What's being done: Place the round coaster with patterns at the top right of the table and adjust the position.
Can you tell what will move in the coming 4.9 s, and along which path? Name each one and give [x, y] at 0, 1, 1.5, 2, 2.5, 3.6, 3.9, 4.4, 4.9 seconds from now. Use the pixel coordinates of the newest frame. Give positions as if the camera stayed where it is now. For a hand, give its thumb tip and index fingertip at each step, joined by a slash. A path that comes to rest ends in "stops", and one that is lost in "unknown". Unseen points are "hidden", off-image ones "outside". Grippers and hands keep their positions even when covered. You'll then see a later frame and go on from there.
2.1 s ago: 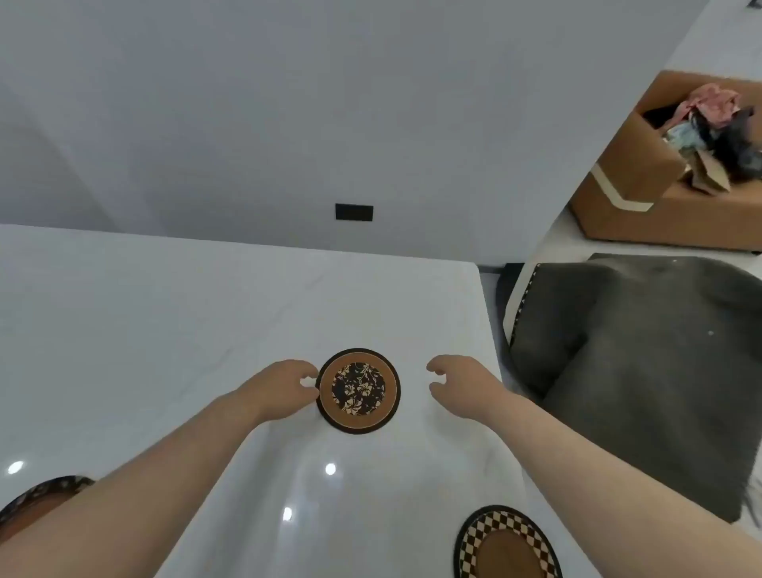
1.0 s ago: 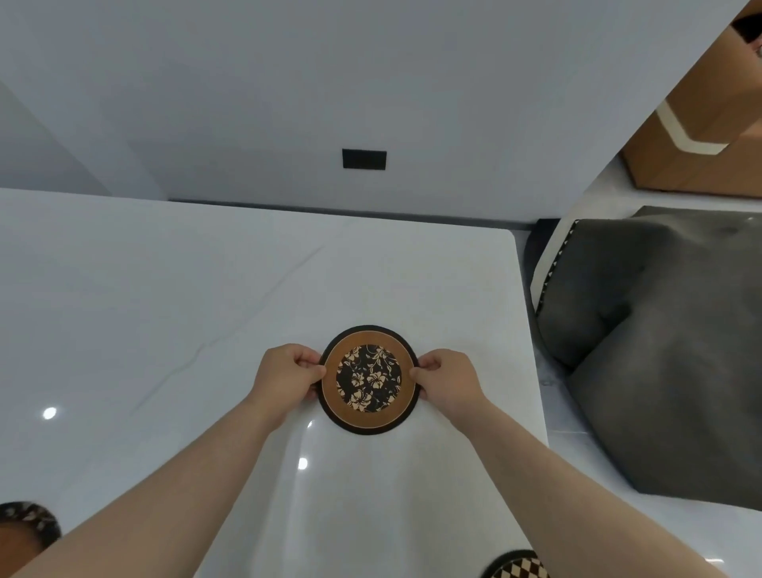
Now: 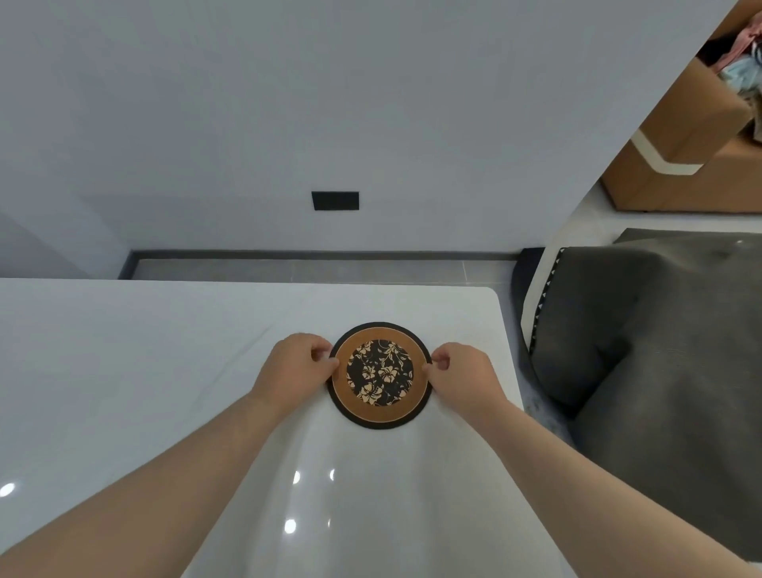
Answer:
left hand: [340, 359]/[334, 353] [343, 399]/[328, 333] [341, 394]/[326, 332] [342, 397]/[324, 330] [342, 395]/[325, 330] [341, 401]/[322, 330] [338, 413]/[303, 355] [333, 499]/[297, 433] outside
right hand: [423, 363]/[432, 354] [407, 401]/[425, 335] [410, 393]/[425, 335] [410, 393]/[425, 335] [409, 392]/[424, 335] [411, 396]/[423, 338] [411, 400]/[425, 340] [445, 445]/[452, 395] outside/[497, 573]

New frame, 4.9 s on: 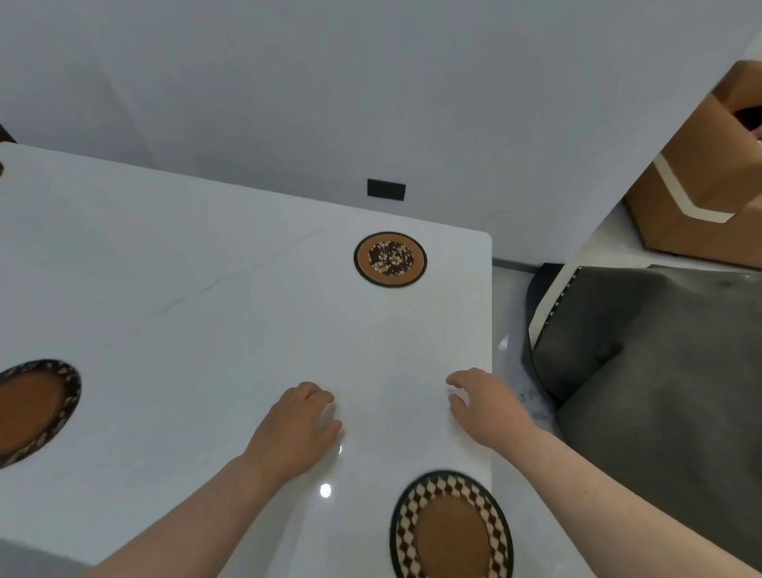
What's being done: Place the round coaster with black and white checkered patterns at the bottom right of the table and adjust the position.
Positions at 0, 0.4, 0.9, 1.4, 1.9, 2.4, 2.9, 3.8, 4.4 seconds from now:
round checkered coaster: [451, 536] [451, 536] [448, 540] [433, 518] [383, 500] [332, 485] [330, 485] [334, 480] [333, 479]
left hand: [339, 416]/[334, 395] [387, 562]/[390, 545] [395, 565]/[401, 547] [378, 541]/[387, 538] [320, 506]/[336, 499] [277, 462]/[291, 463] [258, 525]/[272, 445] [275, 506]/[281, 439] [275, 503]/[279, 439]
right hand: [452, 391]/[446, 373] [500, 514]/[494, 487] [508, 534]/[504, 529] [496, 509]/[496, 502] [446, 493]/[447, 486] [386, 487]/[387, 484] [359, 532]/[389, 470] [364, 530]/[389, 465] [361, 525]/[388, 464]

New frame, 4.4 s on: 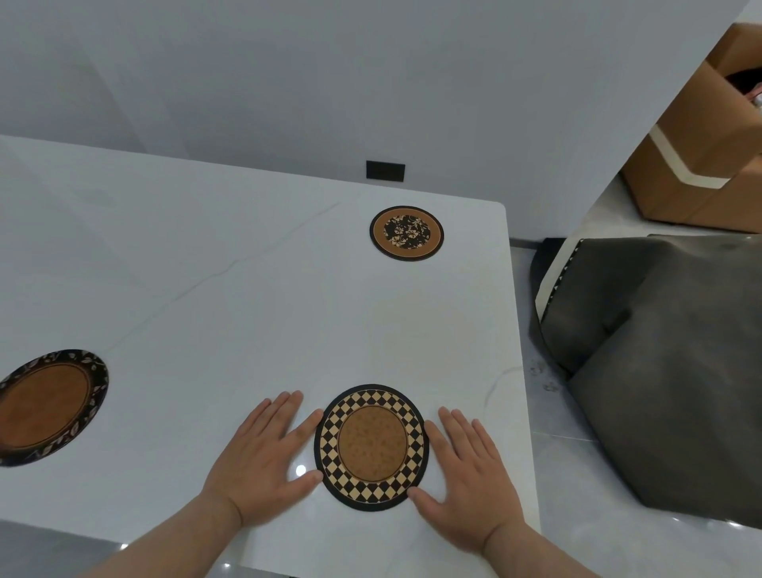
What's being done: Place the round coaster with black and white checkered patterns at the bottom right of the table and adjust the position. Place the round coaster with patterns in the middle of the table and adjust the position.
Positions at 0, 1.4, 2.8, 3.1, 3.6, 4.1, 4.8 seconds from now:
round checkered coaster: [371, 446] [372, 444] [373, 443] [381, 433] stops
left hand: [319, 470]/[316, 410] [321, 462]/[318, 406] [323, 461]/[322, 400] [273, 506]/[273, 465] [177, 559]/[190, 529] outside outside
right hand: [408, 485]/[426, 427] [409, 481]/[427, 420] [412, 477]/[425, 412] [451, 495]/[448, 444] [379, 506]/[381, 522] [181, 503]/[194, 474] [96, 403]/[116, 379]

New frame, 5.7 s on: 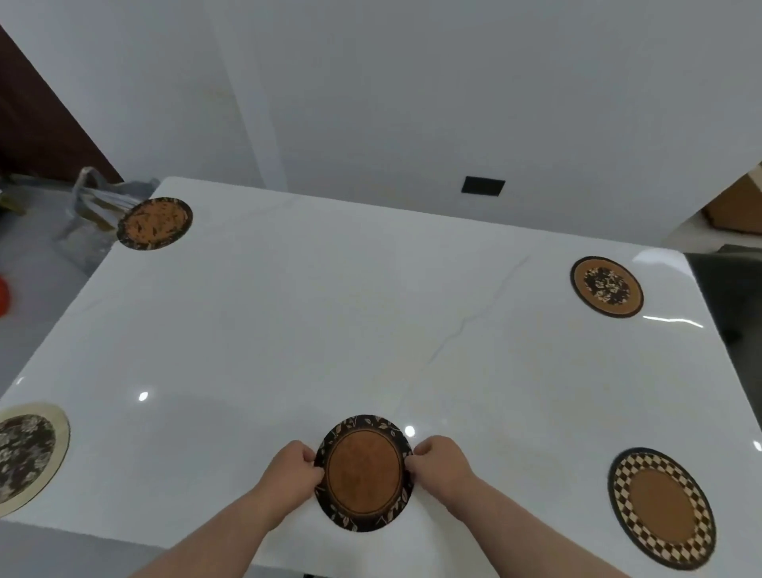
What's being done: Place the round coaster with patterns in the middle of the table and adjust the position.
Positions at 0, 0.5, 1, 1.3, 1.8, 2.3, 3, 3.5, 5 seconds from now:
brown coaster with black leafy rim: [363, 472] [376, 438] [413, 350] [428, 306] [432, 290] [432, 288] [433, 274] [432, 267] [434, 261]
left hand: [316, 475]/[314, 472] [329, 424]/[334, 418] [372, 341]/[378, 327] [394, 295]/[402, 286] [405, 307]/[389, 266] [413, 309]/[394, 275] [418, 292]/[399, 249] [414, 284]/[396, 250] [413, 277]/[398, 248]
right hand: [416, 468]/[428, 467] [422, 430]/[426, 435] [461, 355]/[450, 350] [465, 309]/[466, 302] [456, 302]/[479, 273] [448, 310]/[470, 280] [448, 296]/[469, 261] [451, 287]/[468, 261] [458, 284]/[471, 262]

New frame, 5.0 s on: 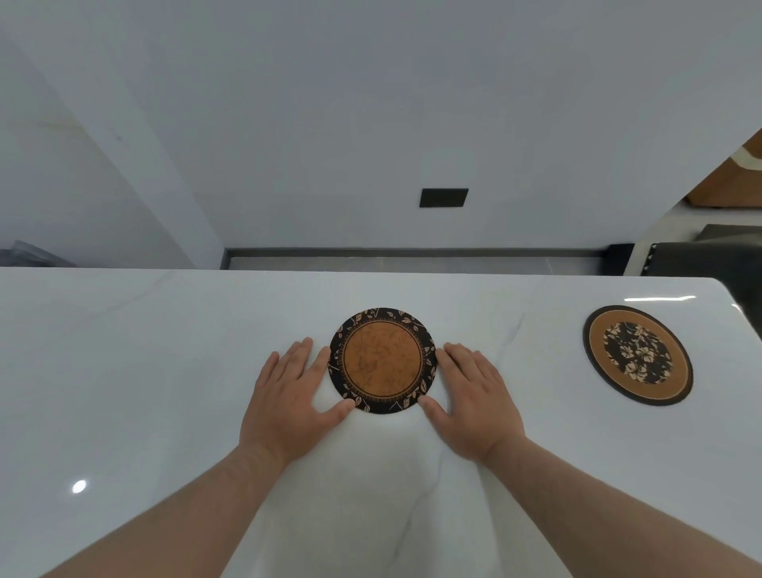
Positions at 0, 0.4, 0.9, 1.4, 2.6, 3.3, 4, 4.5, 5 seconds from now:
brown coaster with black leafy rim: [382, 360] [383, 361] [382, 361] [381, 359] [378, 361] [379, 362] [355, 363] [328, 363] [329, 362]
left hand: [351, 397]/[326, 342] [356, 396]/[326, 339] [362, 399]/[331, 331] [356, 395]/[326, 335] [280, 441]/[276, 414] [323, 366]/[319, 378] [295, 353]/[309, 342] [275, 352]/[280, 354] [299, 403]/[279, 330]
right hand: [423, 394]/[439, 347] [418, 392]/[437, 341] [413, 400]/[431, 331] [410, 394]/[431, 331] [431, 430]/[434, 391] [438, 360]/[444, 369] [408, 352]/[405, 352] [382, 345]/[376, 351] [346, 406]/[380, 329]

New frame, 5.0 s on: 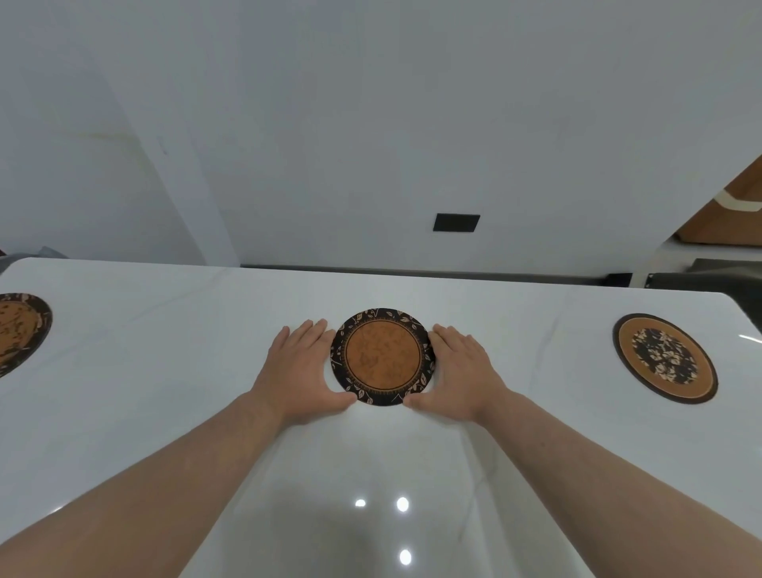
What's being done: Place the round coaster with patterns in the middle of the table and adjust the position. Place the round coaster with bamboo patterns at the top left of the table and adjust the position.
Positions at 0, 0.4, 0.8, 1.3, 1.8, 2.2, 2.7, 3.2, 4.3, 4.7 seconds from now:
round bamboo-patterned coaster: [12, 333] [12, 333] [12, 333] [12, 333] [12, 333] [12, 333] [12, 333] [12, 333] [6, 347] [74, 347]
left hand: [358, 391]/[334, 324] [361, 386]/[337, 322] [312, 400]/[310, 352] outside/[157, 492] unknown
right hand: [403, 395]/[428, 326] [402, 390]/[428, 326] [434, 384]/[429, 369] [420, 486]/[413, 437] outside outside outside [3, 394]/[36, 367] [40, 332]/[29, 334] [104, 337]/[95, 341]

